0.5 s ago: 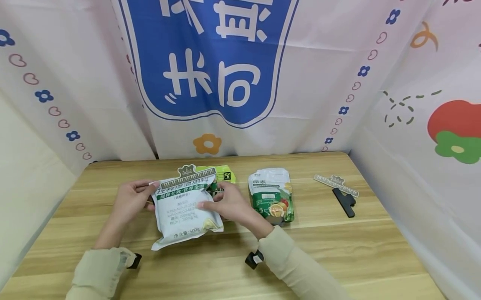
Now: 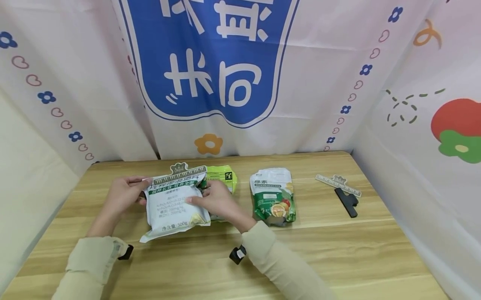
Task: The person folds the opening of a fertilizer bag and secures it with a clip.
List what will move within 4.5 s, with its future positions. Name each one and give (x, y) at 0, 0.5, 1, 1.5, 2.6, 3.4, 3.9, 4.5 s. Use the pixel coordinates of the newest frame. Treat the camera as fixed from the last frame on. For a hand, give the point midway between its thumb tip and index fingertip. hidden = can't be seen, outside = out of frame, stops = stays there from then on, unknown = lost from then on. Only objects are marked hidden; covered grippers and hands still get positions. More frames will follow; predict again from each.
white fertilizer bag with piano-key clip: (175, 206) (162, 204) (157, 203) (151, 202) stops
left hand: (145, 179) (137, 178) (132, 179) (128, 180) (128, 180) (121, 181) (128, 170) (150, 161)
right hand: (189, 193) (174, 198) (168, 199) (162, 194) (163, 197) (162, 196) (164, 191) (185, 180)

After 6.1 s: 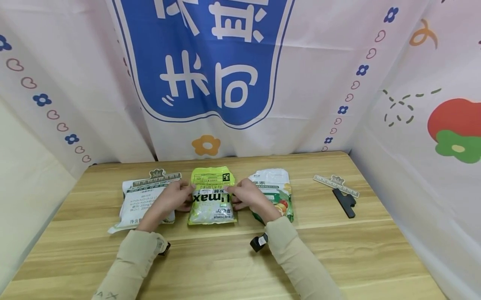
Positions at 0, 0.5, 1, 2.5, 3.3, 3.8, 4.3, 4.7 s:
lime-green Umax fertilizer bag: (212, 196) (212, 196) (212, 196) (211, 196) (211, 196) (213, 198) (217, 206) (217, 214)
left hand: (187, 185) (190, 187) (193, 194) (189, 190) (188, 190) (189, 194) (191, 206) (193, 217)
right hand: (224, 191) (220, 192) (224, 192) (219, 191) (219, 191) (222, 195) (228, 208) (232, 218)

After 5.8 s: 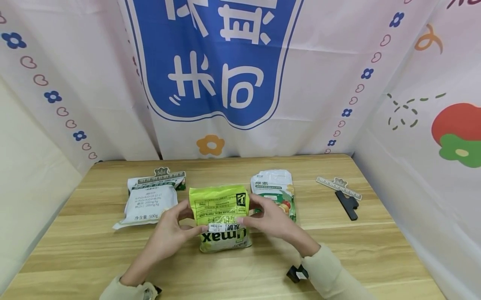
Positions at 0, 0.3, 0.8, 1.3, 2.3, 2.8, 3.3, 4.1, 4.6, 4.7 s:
left hand: (201, 216) (200, 216) (200, 210) (199, 210) (190, 215) (186, 218) (192, 200) (198, 214) stops
right hand: (232, 210) (231, 199) (229, 204) (239, 211) (236, 214) (237, 214) (239, 211) (234, 212) stops

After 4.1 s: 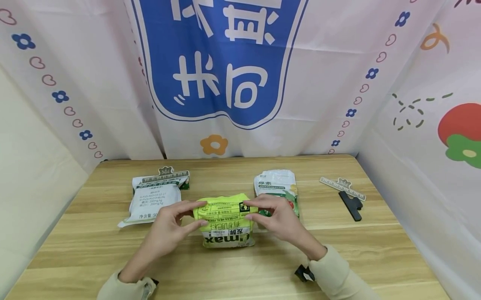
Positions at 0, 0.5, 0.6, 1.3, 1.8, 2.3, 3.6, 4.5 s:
right hand: (238, 211) (237, 214) (237, 214) (240, 212) (241, 210) (243, 210) (299, 180) (334, 177)

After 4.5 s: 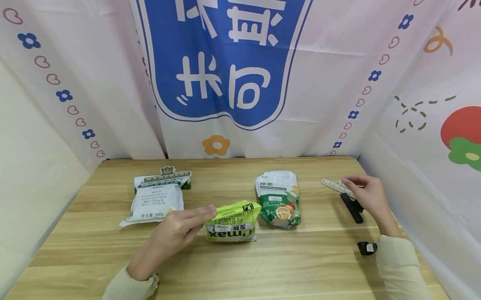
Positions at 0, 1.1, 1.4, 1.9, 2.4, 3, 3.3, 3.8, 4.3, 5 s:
black bag clip: (352, 208) (353, 207) (352, 207) (351, 208) (346, 208) (342, 202) (339, 199) (334, 195) (319, 192) (302, 187)
right hand: (336, 179) (349, 204) (350, 207) (350, 208) (344, 208) (340, 203) (338, 199) (329, 194) (314, 189) (299, 187)

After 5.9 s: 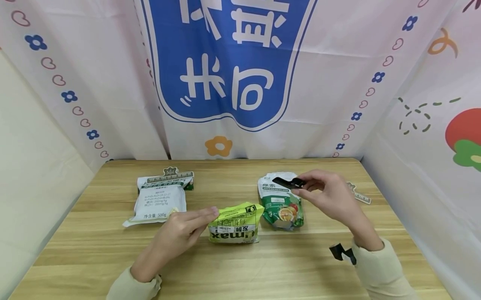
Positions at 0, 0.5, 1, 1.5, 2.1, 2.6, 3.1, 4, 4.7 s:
black bag clip: (289, 183) (276, 192) (264, 205) (254, 212) (246, 215) (242, 215) (232, 215) (228, 214) (235, 211)
right hand: (287, 188) (274, 196) (262, 207) (253, 212) (247, 221) (245, 219) (236, 218) (230, 215) (239, 208)

